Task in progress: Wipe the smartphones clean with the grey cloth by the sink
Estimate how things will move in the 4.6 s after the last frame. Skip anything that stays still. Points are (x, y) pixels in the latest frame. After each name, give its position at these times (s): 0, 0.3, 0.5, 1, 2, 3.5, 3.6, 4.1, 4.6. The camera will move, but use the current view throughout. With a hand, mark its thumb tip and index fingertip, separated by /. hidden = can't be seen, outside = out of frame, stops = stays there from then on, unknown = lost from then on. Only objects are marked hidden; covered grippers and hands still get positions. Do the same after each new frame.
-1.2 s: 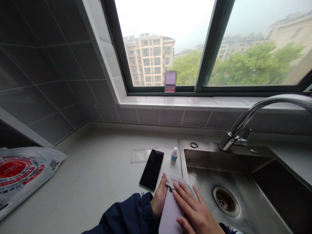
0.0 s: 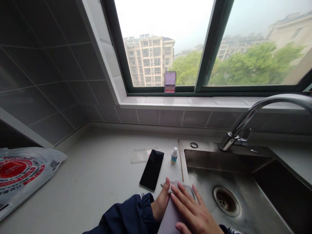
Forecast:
grey cloth: (179, 190) (179, 193) (179, 197) (179, 184) (184, 186) (196, 195) (196, 195) (195, 197) (197, 198)
left hand: (168, 177)/(188, 187) (167, 174)/(187, 183) (165, 172)/(186, 183) (168, 172)/(188, 182) (178, 189)/(193, 211) (174, 186)/(191, 196) (174, 187)/(191, 198) (174, 189)/(190, 206) (178, 193)/(192, 198)
right hand: (176, 223)/(171, 195) (179, 221)/(171, 202) (177, 230)/(171, 209) (180, 214)/(175, 189) (191, 199)/(183, 187) (198, 185)/(193, 182) (198, 185)/(194, 182) (196, 186)/(191, 186) (195, 185)/(190, 185)

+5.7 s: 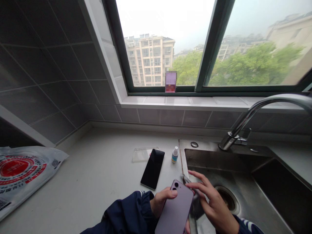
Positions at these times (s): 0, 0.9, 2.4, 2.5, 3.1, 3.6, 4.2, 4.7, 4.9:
lilac smartphone: (175, 211) (171, 202) (173, 202) (173, 206) (172, 210) (171, 208) (172, 208) (172, 205) (172, 199)
grey cloth: (193, 188) (195, 191) (176, 201) (176, 195) (181, 191) (179, 190) (177, 192) (175, 205) (171, 212)
left hand: (176, 190)/(192, 208) (169, 177)/(188, 180) (161, 169)/(183, 179) (164, 170)/(185, 180) (171, 174)/(190, 181) (168, 171)/(192, 184) (168, 171)/(190, 183) (164, 170)/(186, 183) (162, 169)/(182, 179)
right hand: (200, 194)/(187, 187) (200, 181)/(199, 185) (172, 225)/(162, 208) (172, 232)/(166, 199) (175, 220)/(173, 187) (179, 213)/(174, 189) (175, 222)/(172, 190) (173, 231)/(163, 212) outside/(159, 226)

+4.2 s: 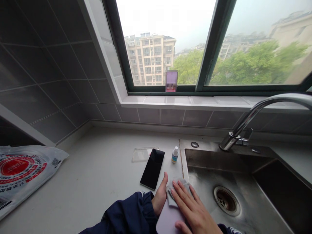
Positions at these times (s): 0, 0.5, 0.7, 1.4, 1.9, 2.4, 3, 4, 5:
lilac smartphone: (172, 209) (172, 206) (172, 200) (168, 198) (173, 210) (173, 210) (172, 203) (172, 193) (174, 200)
grey cloth: (177, 193) (175, 206) (170, 213) (174, 209) (177, 191) (179, 193) (172, 208) (181, 210) (175, 189)
left hand: (168, 171)/(190, 184) (164, 170)/(186, 184) (162, 170)/(182, 180) (160, 167)/(178, 174) (166, 173)/(190, 184) (167, 173)/(186, 181) (163, 170)/(183, 181) (161, 169)/(171, 169) (166, 173)/(176, 170)
right hand: (175, 223)/(172, 191) (173, 232)/(163, 213) outside/(158, 227) outside/(170, 212) (174, 224)/(174, 188) (173, 230)/(170, 193) (171, 228)/(163, 215) (192, 227)/(181, 212) (174, 227)/(175, 190)

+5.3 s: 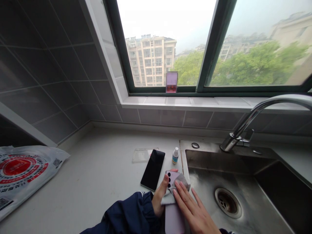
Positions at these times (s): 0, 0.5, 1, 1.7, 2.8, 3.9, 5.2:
lilac smartphone: (174, 201) (174, 201) (174, 199) (173, 198) (167, 185) (167, 188) (176, 207)
grey cloth: (175, 192) (174, 193) (172, 197) (172, 198) (190, 201) (174, 196) (183, 184)
left hand: (166, 174)/(176, 171) (166, 173)/(175, 171) (165, 170)/(173, 169) (164, 169)/(172, 168) (163, 172)/(168, 171) (162, 171)/(172, 175) (180, 197)/(184, 182)
right hand: (174, 233)/(174, 191) (174, 232)/(174, 193) (175, 228)/(172, 195) (176, 226)/(171, 197) (191, 188)/(189, 193) (179, 218)/(175, 191) (181, 211)/(182, 183)

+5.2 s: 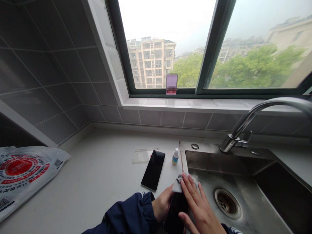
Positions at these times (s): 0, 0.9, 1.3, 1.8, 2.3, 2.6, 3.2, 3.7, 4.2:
lilac smartphone: (176, 207) (173, 196) (173, 195) (173, 196) (173, 197) (175, 199) (176, 202) stops
grey cloth: (183, 184) (175, 204) (174, 206) (173, 203) (174, 197) (175, 194) (179, 187) (182, 183) (177, 191)
left hand: (180, 197)/(184, 182) (162, 169)/(181, 173) (161, 169)/(183, 176) (163, 170)/(182, 174) (166, 171)/(180, 172) (168, 174)/(184, 175) (169, 174)/(185, 174) (171, 178)/(187, 177) (170, 176)/(185, 178)
right hand: (181, 210)/(182, 183) (174, 231)/(163, 218) (173, 232)/(162, 220) (174, 233)/(164, 213) (176, 222)/(171, 196) (179, 215)/(175, 190) (183, 208)/(180, 184) (183, 205)/(183, 181) (176, 228)/(174, 191)

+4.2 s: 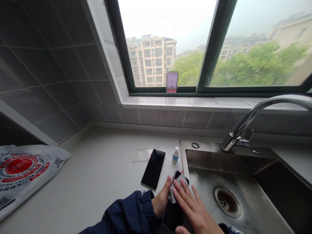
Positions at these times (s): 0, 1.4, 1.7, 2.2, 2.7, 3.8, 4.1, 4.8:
right hand: (176, 227)/(174, 190) (181, 211)/(178, 187) (182, 209)/(179, 185) (181, 210)/(180, 185) unknown

